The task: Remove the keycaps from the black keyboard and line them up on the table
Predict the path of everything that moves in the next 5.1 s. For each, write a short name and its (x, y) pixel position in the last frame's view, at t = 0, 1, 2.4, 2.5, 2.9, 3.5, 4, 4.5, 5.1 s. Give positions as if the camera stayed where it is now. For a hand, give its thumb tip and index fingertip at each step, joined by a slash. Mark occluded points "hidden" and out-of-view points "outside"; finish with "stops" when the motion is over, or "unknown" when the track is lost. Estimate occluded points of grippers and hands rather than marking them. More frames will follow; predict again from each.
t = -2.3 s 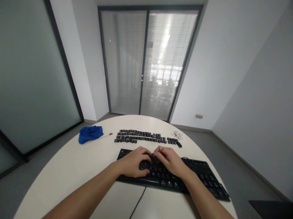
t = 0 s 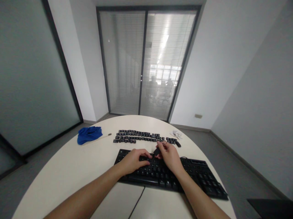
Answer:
black keycap puller: (157, 152) (159, 151) (158, 152) (158, 152) (158, 153) (159, 157) (159, 157) (159, 158) (159, 155)
black keycap: (149, 159) (141, 143) (139, 142) stops
left hand: (149, 164)/(152, 159) (141, 145)/(142, 142) (140, 143)/(140, 141) (140, 143)/(140, 141) (139, 142)/(140, 141) (150, 157)/(152, 157) (151, 176)/(155, 160) (155, 173)/(156, 169) (154, 170)/(157, 159)
right hand: (157, 141)/(157, 148) (159, 140)/(159, 148) (159, 141)/(159, 149) (159, 141)/(159, 149) (159, 141)/(159, 148) (158, 147)/(157, 154) (154, 154)/(154, 160) (158, 148)/(157, 155) (159, 145)/(158, 151)

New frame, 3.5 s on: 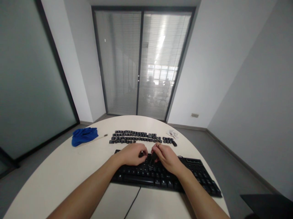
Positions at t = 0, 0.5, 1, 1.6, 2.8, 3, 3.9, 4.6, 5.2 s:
black keycap puller: (153, 156) (154, 157) (154, 157) (154, 155) (154, 153) (155, 151) (156, 150) stops
black keycap: hidden hidden hidden (149, 162) (148, 157) (147, 156) (147, 156) (141, 148) (139, 141)
left hand: (145, 157)/(147, 156) (146, 176)/(151, 160) (150, 173)/(151, 168) (149, 169)/(152, 159) (149, 164)/(152, 151) (148, 163)/(152, 151) (149, 160)/(151, 156) (141, 151)/(143, 147) (139, 143)/(140, 141)
right hand: (153, 147)/(153, 154) (148, 154)/(148, 160) (153, 147)/(152, 155) (154, 145)/(154, 150) (154, 146)/(152, 150) (154, 143)/(154, 148) (155, 140)/(156, 147) (158, 139)/(158, 146) (158, 140)/(158, 147)

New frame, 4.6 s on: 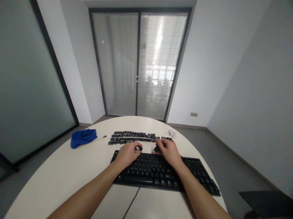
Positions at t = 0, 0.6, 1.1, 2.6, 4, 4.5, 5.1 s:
black keycap puller: (157, 149) (156, 149) (156, 150) (156, 152) hidden (153, 156) (152, 156)
black keyboard: (162, 172) (162, 172) (162, 172) (162, 172) (156, 171) stops
black keycap: (140, 148) (138, 141) (137, 142) stops
left hand: (140, 151)/(142, 147) (138, 143)/(139, 141) (136, 144)/(138, 142) (137, 143)/(139, 142) (145, 179)/(151, 158) (148, 172)/(151, 160) (147, 171)/(147, 165)
right hand: (156, 139)/(156, 146) (156, 140)/(157, 147) (156, 140)/(157, 148) (155, 141)/(154, 149) (148, 155)/(148, 160) (151, 146)/(151, 153) (150, 147)/(150, 152)

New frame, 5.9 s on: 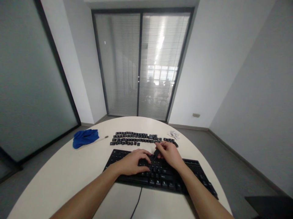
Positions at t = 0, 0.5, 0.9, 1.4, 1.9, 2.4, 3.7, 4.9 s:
black keycap puller: (156, 153) (156, 153) (157, 153) (157, 154) (156, 154) (156, 154) (154, 160) (154, 155)
black keyboard: (159, 173) (159, 173) (159, 173) (159, 173) (159, 173) (159, 173) (153, 173) (153, 173)
black keycap: (150, 164) (146, 155) (143, 149) (141, 148) hidden hidden (140, 144) (140, 144)
left hand: (149, 171)/(151, 165) (147, 158)/(149, 154) (142, 151)/(145, 146) (140, 149)/(142, 146) (145, 144)/(145, 145) (144, 148)/(145, 146) (145, 167)/(150, 160) (150, 168)/(151, 160)
right hand: (156, 143)/(157, 151) (156, 143)/(157, 151) (156, 143)/(157, 151) (155, 143)/(157, 151) (156, 143)/(157, 151) (156, 143)/(157, 151) (151, 150)/(152, 157) (153, 144)/(153, 150)

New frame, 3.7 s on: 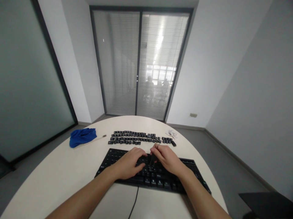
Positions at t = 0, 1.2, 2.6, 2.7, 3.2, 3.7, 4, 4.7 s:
black keycap puller: (153, 158) (153, 154) (151, 154) (151, 154) (153, 154) (156, 151) stops
black keycap: hidden (149, 165) (146, 165) (146, 165) (147, 164) (142, 147) (143, 143) (143, 143)
left hand: (144, 165)/(149, 158) (149, 167)/(150, 158) (145, 169)/(149, 155) (145, 168)/(149, 156) (148, 168)/(149, 163) (141, 148)/(144, 146) (143, 144)/(145, 142) (143, 145)/(144, 143)
right hand: (151, 148)/(151, 156) (152, 142)/(152, 149) (150, 144)/(150, 151) (151, 143)/(151, 150) (152, 142)/(152, 149) (155, 140)/(155, 148) stops

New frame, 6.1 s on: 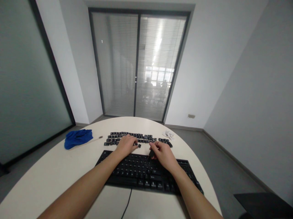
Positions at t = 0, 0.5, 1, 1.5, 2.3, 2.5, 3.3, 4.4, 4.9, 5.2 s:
black keycap puller: (152, 154) (151, 154) (151, 154) (151, 154) (151, 160) (150, 159) (148, 156) stops
black keyboard: (146, 173) (146, 173) (146, 173) (146, 173) (144, 174) (141, 173) stops
left hand: (137, 146)/(137, 144) (138, 148)/(141, 144) (137, 147)/(138, 142) (133, 145)/(136, 143) (146, 177)/(152, 160) (142, 177)/(149, 161) (142, 171)/(146, 161) (139, 168)/(142, 157) (141, 167)/(145, 164) (144, 169)/(146, 168)
right hand: (149, 143)/(150, 150) (150, 143)/(151, 151) (150, 143)/(151, 151) (149, 144)/(150, 151) (148, 151)/(149, 158) (141, 159)/(144, 164) (146, 145)/(146, 152) (146, 144)/(146, 151) stops

